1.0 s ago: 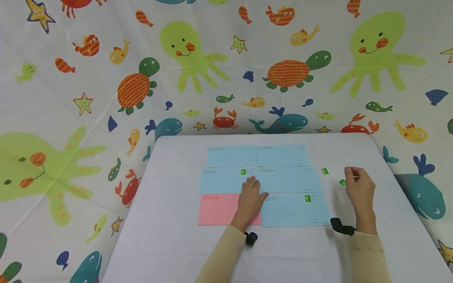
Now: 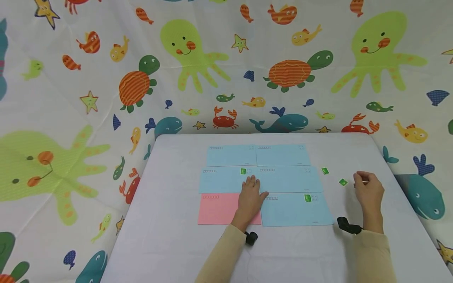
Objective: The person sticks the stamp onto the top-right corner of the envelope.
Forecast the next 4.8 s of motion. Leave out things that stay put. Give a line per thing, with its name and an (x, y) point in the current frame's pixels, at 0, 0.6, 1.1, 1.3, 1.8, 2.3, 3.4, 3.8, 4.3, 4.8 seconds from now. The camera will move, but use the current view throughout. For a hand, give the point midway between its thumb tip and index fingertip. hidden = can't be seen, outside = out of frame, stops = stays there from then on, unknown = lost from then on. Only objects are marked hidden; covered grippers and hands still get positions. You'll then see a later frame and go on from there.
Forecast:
right hand: (356, 174) (351, 178) (345, 180) (343, 180) (342, 182) (342, 182) (341, 188) (342, 185) (342, 185) (346, 185)

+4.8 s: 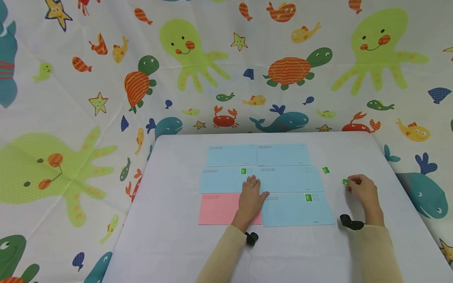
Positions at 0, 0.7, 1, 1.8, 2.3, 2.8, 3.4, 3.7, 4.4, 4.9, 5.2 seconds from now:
green postage stamp: (345, 182) (339, 176) (332, 172) (318, 168) (314, 165) (304, 169) stops
right hand: (348, 181) (341, 177) (334, 174) (319, 168) (315, 167) (306, 169) (303, 170) stops

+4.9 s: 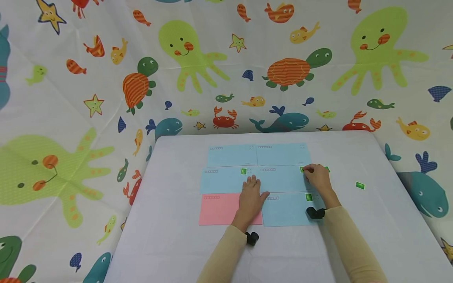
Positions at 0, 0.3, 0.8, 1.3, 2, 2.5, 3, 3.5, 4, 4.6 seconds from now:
left hand: (260, 187) (259, 187) (260, 182) (258, 166) (256, 163) stops
right hand: (302, 171) (302, 171) (302, 171) (304, 171) (305, 171) (305, 171) (304, 173) (311, 170) (328, 168) (346, 171)

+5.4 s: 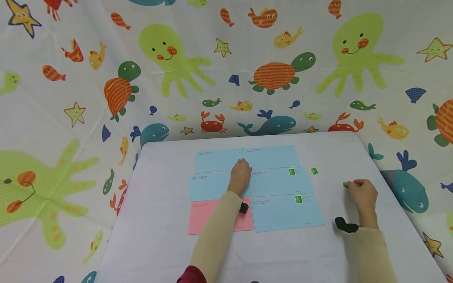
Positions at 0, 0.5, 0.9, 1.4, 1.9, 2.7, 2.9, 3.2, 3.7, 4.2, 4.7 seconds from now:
green postage stamp: (346, 185) (347, 185) (347, 184) (347, 185) (348, 184) (346, 183) (345, 182) (341, 179) (336, 173) (327, 167) (312, 157)
right hand: (352, 184) (350, 187) (349, 188) (349, 187) (352, 186) (348, 183) (348, 181) (343, 178) (337, 172) (327, 167) (313, 158)

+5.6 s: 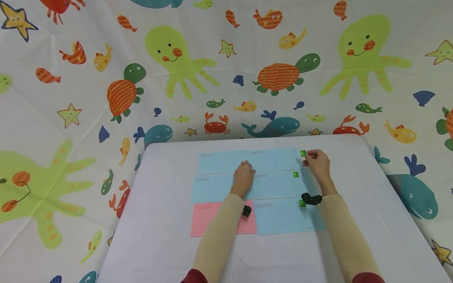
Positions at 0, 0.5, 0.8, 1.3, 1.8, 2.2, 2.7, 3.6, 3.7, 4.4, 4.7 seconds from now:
green postage stamp: (303, 153) (296, 152) (293, 152) (290, 153) stops
right hand: (304, 154) (297, 152) (293, 151) (291, 152) (289, 152) (288, 152) (288, 152) (288, 153) (288, 153) (292, 151) (299, 150)

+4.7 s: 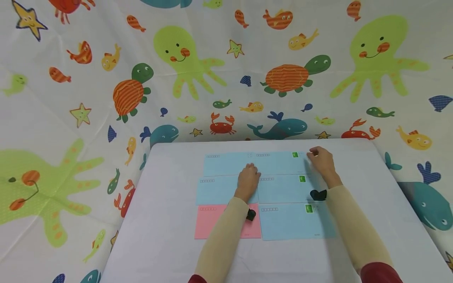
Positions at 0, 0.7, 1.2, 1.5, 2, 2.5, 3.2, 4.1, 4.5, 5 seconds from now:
left hand: (255, 171) (255, 171) (255, 171) (255, 171) (255, 171) (254, 170) (242, 163) (206, 169) (204, 172) (204, 173)
right hand: (307, 152) (324, 160) (330, 167) (330, 173) (326, 182) stops

